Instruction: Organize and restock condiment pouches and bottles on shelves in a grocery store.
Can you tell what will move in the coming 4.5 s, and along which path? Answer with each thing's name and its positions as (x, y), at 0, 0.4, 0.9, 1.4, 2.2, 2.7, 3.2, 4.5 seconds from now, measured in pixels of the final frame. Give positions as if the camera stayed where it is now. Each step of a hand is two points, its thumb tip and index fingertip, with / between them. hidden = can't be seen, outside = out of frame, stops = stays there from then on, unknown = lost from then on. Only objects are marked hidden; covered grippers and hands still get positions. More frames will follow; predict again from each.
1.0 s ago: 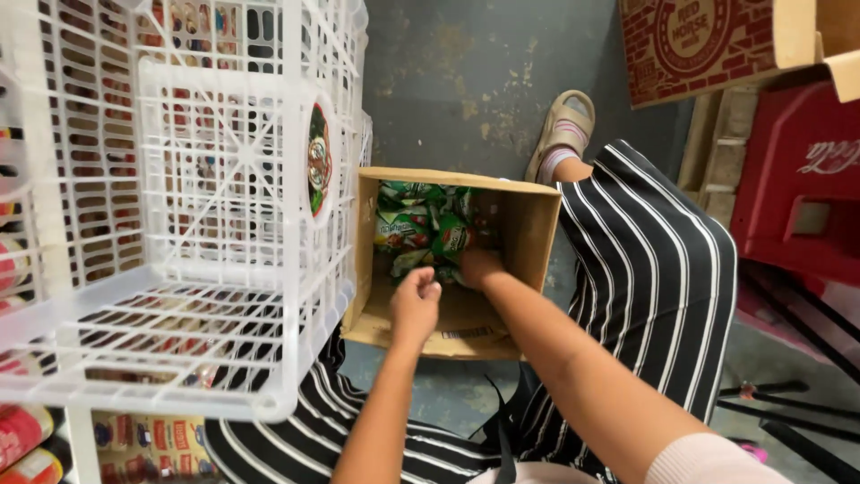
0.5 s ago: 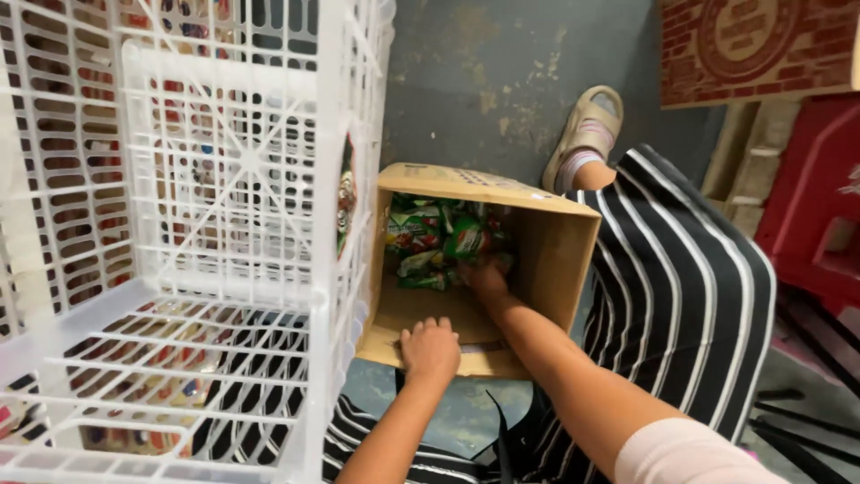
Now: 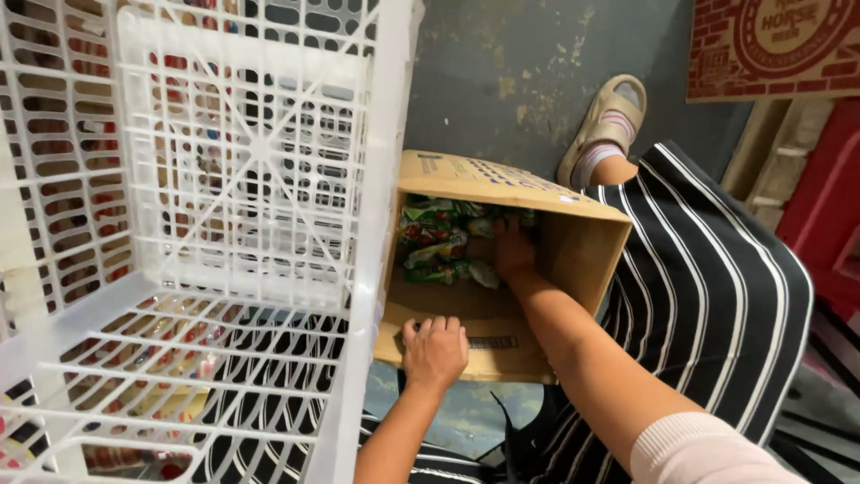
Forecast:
open brown cardboard box: (494, 269) (495, 264) (495, 258) (504, 263) (490, 272) (494, 271) (502, 273) (476, 279)
green condiment pouch: hidden (478, 268) (481, 263) (476, 274) (497, 269) hidden hidden hidden
left hand: (463, 327)/(454, 326) (464, 322)/(456, 323) (462, 321)/(457, 323) (463, 321)/(458, 324) (462, 325)/(457, 326) (461, 330)/(457, 330) (454, 335)/(454, 335) (447, 341)/(441, 341)
right hand: (502, 236)/(499, 221) (498, 230)/(494, 222) (481, 255)/(474, 249) (465, 262)/(456, 261) (483, 255)/(491, 247) (432, 242)/(422, 229) (424, 231)/(417, 213) (455, 278)/(461, 258)

